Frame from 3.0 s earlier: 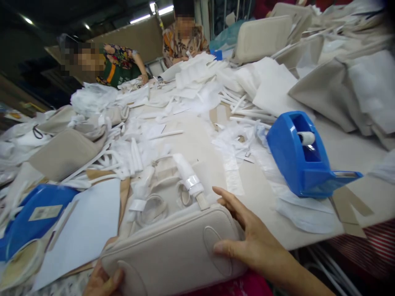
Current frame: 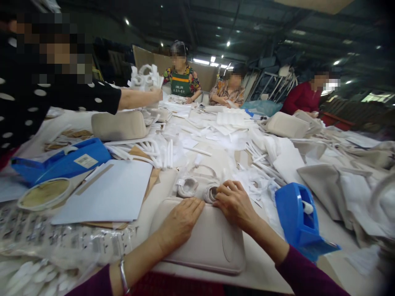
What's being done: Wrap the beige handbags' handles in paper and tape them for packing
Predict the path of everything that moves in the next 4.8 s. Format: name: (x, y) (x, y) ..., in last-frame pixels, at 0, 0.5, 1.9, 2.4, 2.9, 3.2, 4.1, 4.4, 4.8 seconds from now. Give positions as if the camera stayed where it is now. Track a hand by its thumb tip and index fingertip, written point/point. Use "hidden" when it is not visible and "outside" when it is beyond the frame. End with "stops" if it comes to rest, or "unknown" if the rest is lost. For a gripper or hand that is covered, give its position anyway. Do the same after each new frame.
beige handbag: (199, 230) (197, 229) (195, 220) (197, 222) (199, 225) (201, 227) stops
white foam tube: hidden hidden hidden (158, 149) (171, 141) (228, 151) (272, 219) (256, 216) hidden
left hand: (193, 216)/(206, 205) (193, 212)/(206, 204) (207, 176)/(209, 178) unknown
right hand: (214, 199)/(219, 201) (206, 210)/(197, 205) unknown

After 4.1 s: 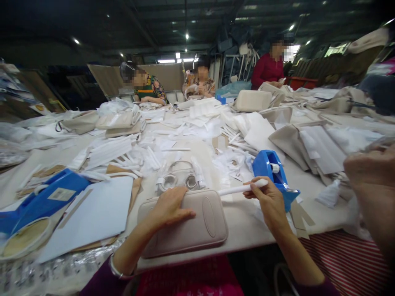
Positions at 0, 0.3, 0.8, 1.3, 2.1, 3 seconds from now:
white foam tube: (241, 189) (226, 192) hidden hidden hidden hidden
left hand: (194, 213)/(187, 199) (193, 212)/(187, 199) (194, 212)/(186, 199) (192, 203)/(190, 198) (174, 172)/(180, 169) (180, 171)/(185, 170)
right hand: (250, 183)/(252, 182) (222, 192)/(224, 193) (215, 196)/(213, 194) (214, 198)/(211, 192) (189, 203)/(180, 204) unknown

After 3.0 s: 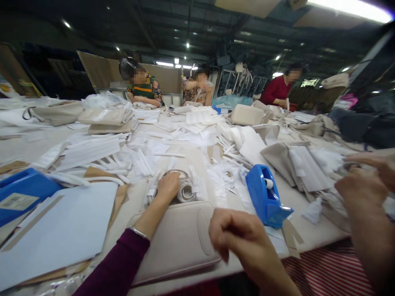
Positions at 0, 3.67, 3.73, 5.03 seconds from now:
white wrapping paper strip: hidden outside outside (178, 198)

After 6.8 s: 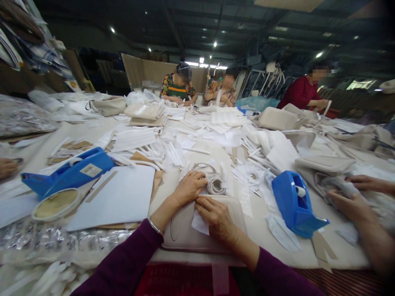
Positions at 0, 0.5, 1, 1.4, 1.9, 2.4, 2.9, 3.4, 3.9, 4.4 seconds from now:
beige handbag: (202, 220) (204, 219) (203, 220) (206, 223) (208, 222) (205, 223) (205, 223) (204, 225) (196, 226) (199, 223)
white wrapping paper strip: (201, 220) (202, 227) (202, 221) (202, 231) (207, 233) outside (207, 295) outside (203, 227) (204, 225)
left hand: (202, 186)/(208, 185) (205, 186)/(210, 182) (204, 201)/(210, 197) (203, 208)/(211, 201) (206, 234)/(214, 210) (206, 237)/(212, 212) (205, 241)/(212, 214) (205, 240)/(211, 213) (196, 237)/(203, 234) (199, 244)/(206, 222)
right hand: (200, 210)/(195, 211) (202, 223)/(194, 217) (212, 243)/(195, 224) (206, 241)/(195, 225) (236, 285)/(220, 276) outside outside outside (203, 201)/(202, 207) (204, 200)/(204, 205)

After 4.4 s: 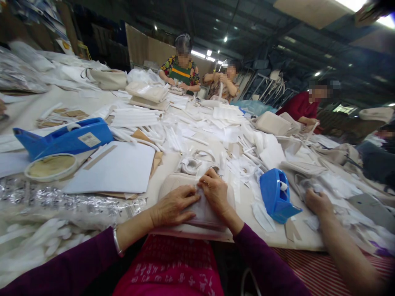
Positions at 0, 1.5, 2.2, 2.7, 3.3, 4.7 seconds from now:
beige handbag: (196, 199) (187, 192) (197, 197) stops
white wrapping paper strip: (201, 202) (195, 196) (200, 197) (200, 200) (197, 206) (197, 199)
piece of clear tape: hidden (305, 217) (220, 186) (199, 188) (194, 189) hidden
left hand: (195, 216)/(203, 199) (194, 212)/(207, 197) (196, 215)/(204, 201) (196, 215)/(203, 200) (195, 215)/(203, 199) (179, 173)/(177, 166)
right hand: (202, 182)/(201, 186) (306, 211)/(301, 216) (233, 196)/(229, 201) (199, 176)/(199, 177) (192, 177)/(193, 181) (225, 172)/(228, 171)

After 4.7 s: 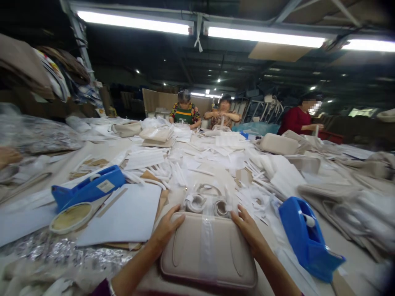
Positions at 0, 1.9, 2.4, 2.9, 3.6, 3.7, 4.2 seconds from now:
beige handbag: (208, 245) hidden hidden (196, 240) stops
white wrapping paper strip: (207, 245) hidden hidden hidden outside stops
hang tag with string: hidden hidden (73, 139) (138, 146) (246, 217) (258, 217) (263, 226)

